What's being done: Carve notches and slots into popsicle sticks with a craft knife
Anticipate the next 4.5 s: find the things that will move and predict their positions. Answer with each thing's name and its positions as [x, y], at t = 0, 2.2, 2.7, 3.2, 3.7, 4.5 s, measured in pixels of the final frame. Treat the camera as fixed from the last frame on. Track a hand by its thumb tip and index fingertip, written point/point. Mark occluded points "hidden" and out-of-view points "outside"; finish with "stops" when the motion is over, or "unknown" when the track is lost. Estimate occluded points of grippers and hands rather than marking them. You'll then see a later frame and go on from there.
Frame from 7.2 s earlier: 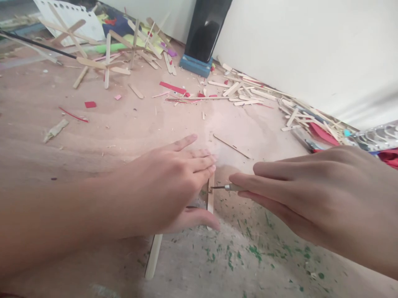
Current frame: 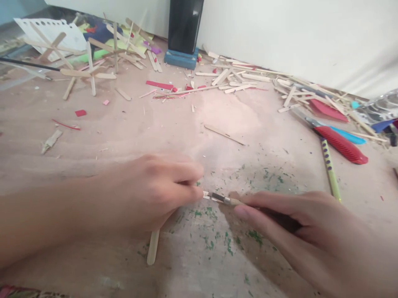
slim craft knife: [254, 210] [248, 205] [250, 206] [241, 204] [243, 204] [250, 208]
left hand: [185, 188]/[181, 207] [184, 184]/[191, 202] [189, 181]/[192, 200] [194, 180]/[188, 194] [193, 182]/[185, 195] [189, 182]/[196, 196]
right hand: [233, 207]/[257, 237] [231, 197]/[238, 227] [233, 195]/[242, 226] [228, 200]/[230, 221] [224, 201]/[240, 229] [234, 200]/[254, 237]

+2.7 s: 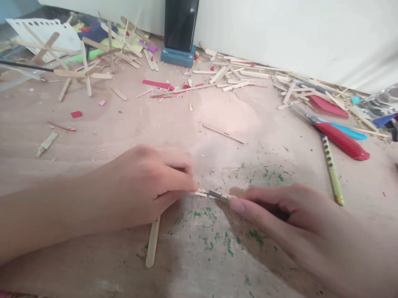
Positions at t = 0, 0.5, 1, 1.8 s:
slim craft knife: [250, 204] [241, 202] [243, 203] [250, 206]
left hand: [188, 181]/[191, 200] [192, 180]/[187, 194] [192, 182]/[184, 195] [187, 182]/[195, 195]
right hand: [232, 194]/[242, 225] [227, 199]/[230, 220] [223, 200]/[240, 228] [233, 199]/[254, 235]

